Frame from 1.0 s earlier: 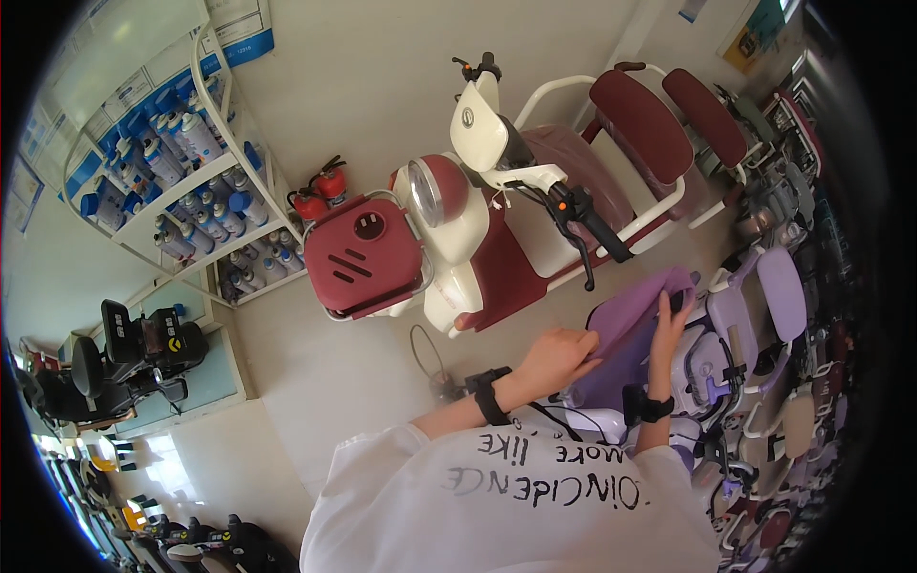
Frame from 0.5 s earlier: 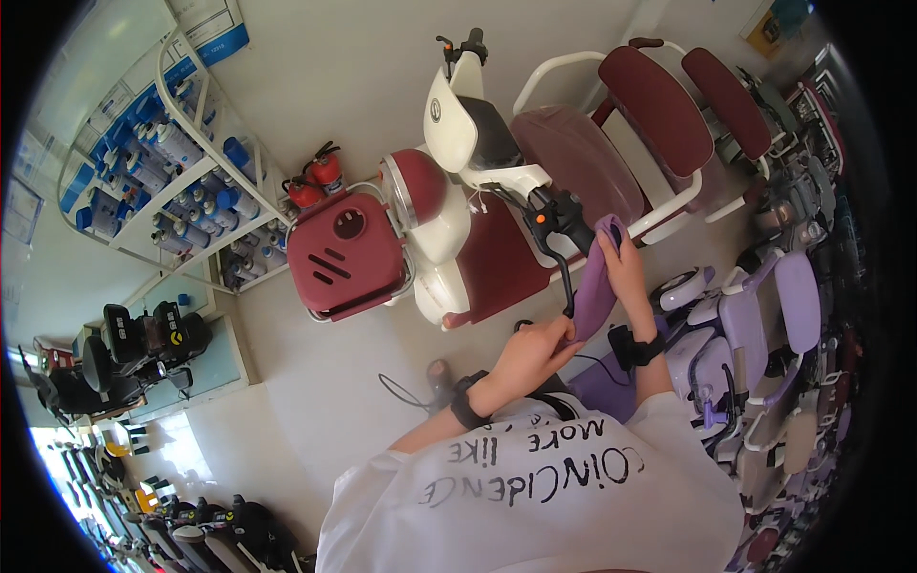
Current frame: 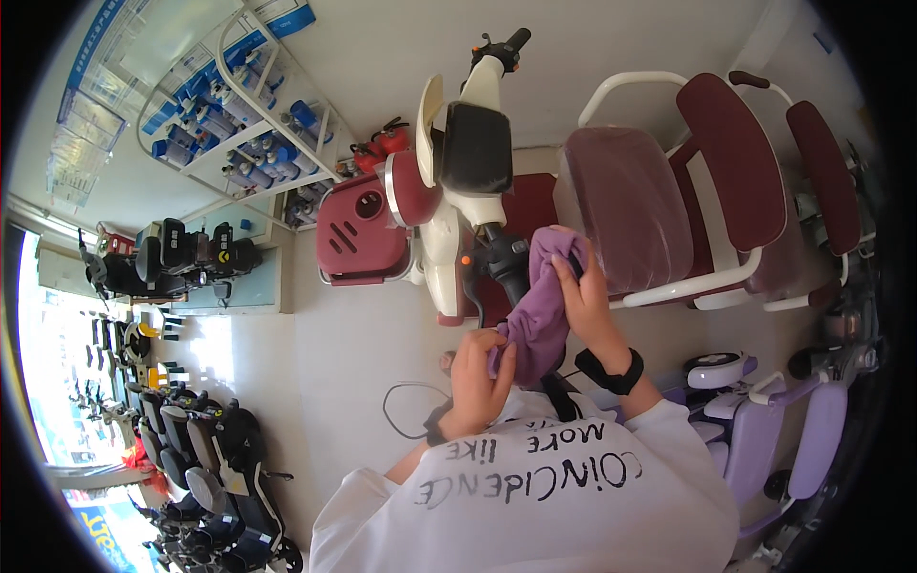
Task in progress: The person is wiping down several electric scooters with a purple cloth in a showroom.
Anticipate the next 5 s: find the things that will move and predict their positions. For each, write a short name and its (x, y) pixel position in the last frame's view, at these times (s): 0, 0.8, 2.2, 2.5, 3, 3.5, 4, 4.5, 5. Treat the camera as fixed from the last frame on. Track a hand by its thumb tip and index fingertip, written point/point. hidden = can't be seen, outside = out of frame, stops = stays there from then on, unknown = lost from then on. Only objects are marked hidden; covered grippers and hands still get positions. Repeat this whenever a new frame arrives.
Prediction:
purple cloth: (542, 308) (511, 282) (526, 333) (530, 334) (550, 329) (671, 287) (644, 290) (682, 281) (681, 282)
left hand: (520, 355)/(505, 344) (553, 348)/(552, 329) (549, 381)/(549, 374) (544, 390)/(547, 384) (531, 371)/(536, 371) (621, 314)/(639, 290) (630, 320)/(635, 293) (669, 308)/(680, 285) (672, 314)/(675, 287)
right hand: (557, 263)/(562, 232) (515, 268)/(501, 233) (528, 321)/(511, 289) (533, 339)/(520, 309) (590, 319)/(596, 296) (714, 295)/(714, 275) (655, 295)/(662, 283) (692, 300)/(698, 284) (693, 283)/(696, 274)

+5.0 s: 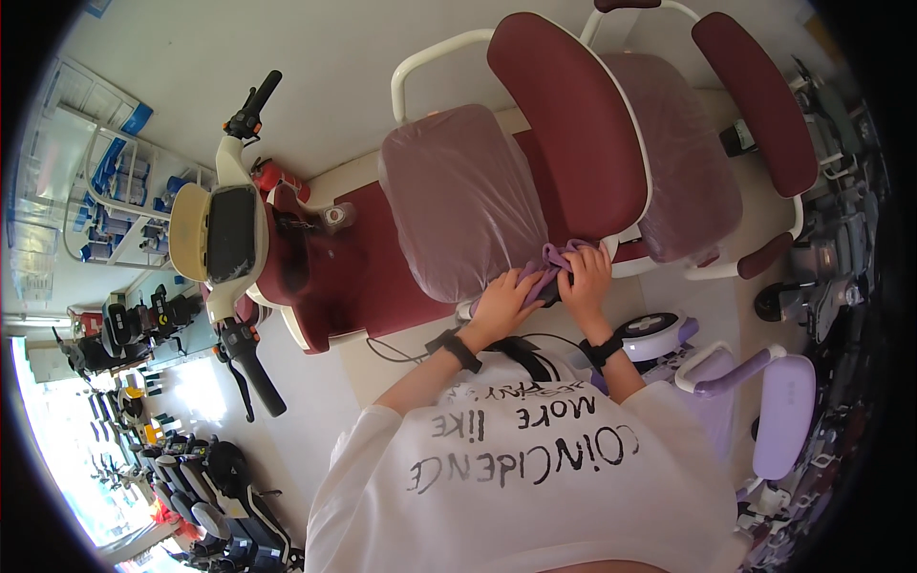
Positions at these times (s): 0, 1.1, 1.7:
purple cloth: (547, 269) (622, 259) (569, 189)
left hand: (541, 307)/(540, 275) (522, 304)/(522, 288) (584, 250)/(580, 197)
right hand: (564, 268)/(566, 256) (686, 225)/(680, 208) (598, 205)/(599, 169)

